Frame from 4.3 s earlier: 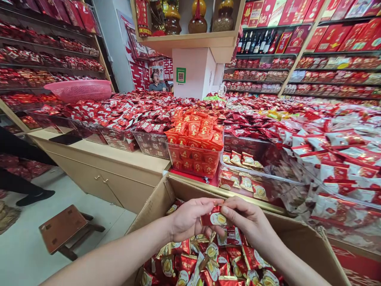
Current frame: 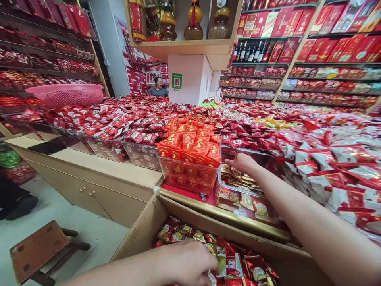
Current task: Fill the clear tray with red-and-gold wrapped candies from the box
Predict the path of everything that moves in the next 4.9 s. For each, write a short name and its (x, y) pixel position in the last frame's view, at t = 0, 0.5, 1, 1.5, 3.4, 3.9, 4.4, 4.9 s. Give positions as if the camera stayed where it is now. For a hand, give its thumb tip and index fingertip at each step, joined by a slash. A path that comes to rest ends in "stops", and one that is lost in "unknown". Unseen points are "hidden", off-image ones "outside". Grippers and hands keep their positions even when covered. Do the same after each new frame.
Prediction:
red-and-gold wrapped candy: hidden hidden hidden (216, 253) (239, 174) (246, 169) (244, 167) hidden
left hand: (208, 285)/(215, 277) outside/(215, 264) outside/(212, 267) (212, 243)/(210, 246) outside outside outside outside
right hand: (225, 160)/(233, 165) (217, 274)/(218, 268) (227, 275)/(215, 262) (222, 272)/(211, 244) (243, 192)/(237, 188) (248, 170)/(243, 170) (247, 162)/(243, 163) (253, 166)/(250, 164)

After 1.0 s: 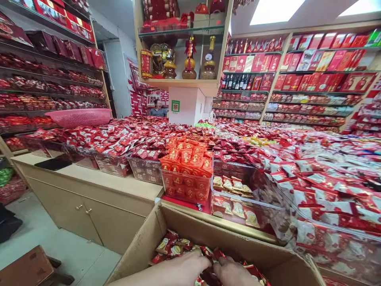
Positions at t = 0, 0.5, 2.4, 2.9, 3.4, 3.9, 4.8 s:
red-and-gold wrapped candy: hidden (213, 254) (231, 185) (236, 180) (235, 179) hidden hidden
left hand: outside/(211, 274) (209, 243)/(207, 249) (221, 280)/outside outside outside outside outside
right hand: (225, 284)/(213, 274) (218, 270)/(208, 246) (235, 201)/(230, 198) (237, 181)/(234, 181) (237, 174)/(234, 175) (243, 178)/(241, 177) (241, 181)/(243, 179)

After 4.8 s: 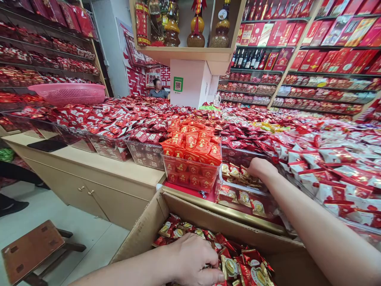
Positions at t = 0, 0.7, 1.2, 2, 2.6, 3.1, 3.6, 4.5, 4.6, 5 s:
red-and-white label card: hidden hidden hidden (218, 243) (211, 234) (215, 225) (217, 223) (215, 226) (218, 225) (217, 223)
left hand: (222, 281)/(214, 275) (221, 282)/(212, 276) (221, 281)/(213, 275) (214, 235)/(218, 220) (212, 223)/(212, 212) (209, 214)/(207, 198) (220, 231)/(219, 231) (213, 220)/(215, 224) (212, 219)/(214, 226) (210, 217)/(213, 224)
right hand: (249, 169)/(250, 167) (254, 177)/(250, 174) (250, 179)/(249, 176) (246, 179)/(249, 171) (246, 193)/(246, 193) (231, 186)/(228, 183) (223, 235)/(221, 232) (219, 231)/(216, 223) (229, 214)/(224, 211) (247, 190)/(244, 189)

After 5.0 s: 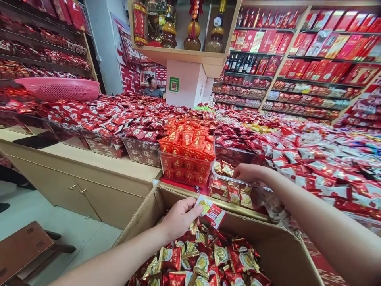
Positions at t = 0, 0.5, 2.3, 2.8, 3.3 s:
red-and-white label card: (210, 211) (212, 215) (208, 218) (208, 219) (221, 169)
left hand: (204, 206)/(206, 213) (207, 210)/(209, 215) (203, 214)/(203, 218) (203, 215)/(204, 219) (212, 166)/(214, 174)
right hand: (237, 184)/(235, 183) (235, 194)/(233, 189) (227, 191)/(222, 190) (230, 192)/(223, 191) (227, 193)/(222, 189)

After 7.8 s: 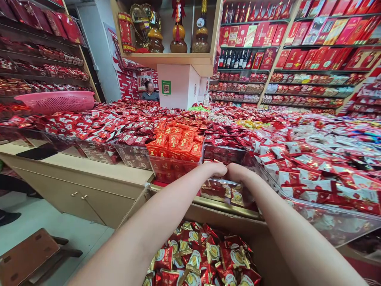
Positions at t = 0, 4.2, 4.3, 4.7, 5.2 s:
left hand: (230, 166)/(228, 166) (241, 197)/(261, 194) (231, 231)/(256, 235) (210, 252)/(208, 212) (206, 240)/(201, 222)

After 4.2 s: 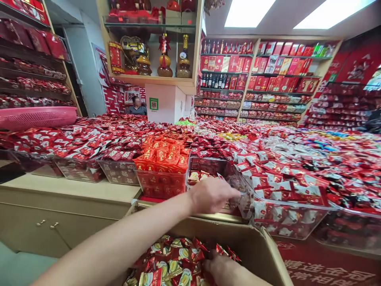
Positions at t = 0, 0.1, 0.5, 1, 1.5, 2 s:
handful of red-and-gold wrapped candies: hidden hidden (199, 243) (193, 248) (187, 243) (188, 243)
left hand: (223, 204)/(239, 200) (216, 238)/(237, 237) (199, 263)/(196, 224) (195, 251)/(190, 234) (193, 248)/(186, 221) (187, 242)/(186, 221)

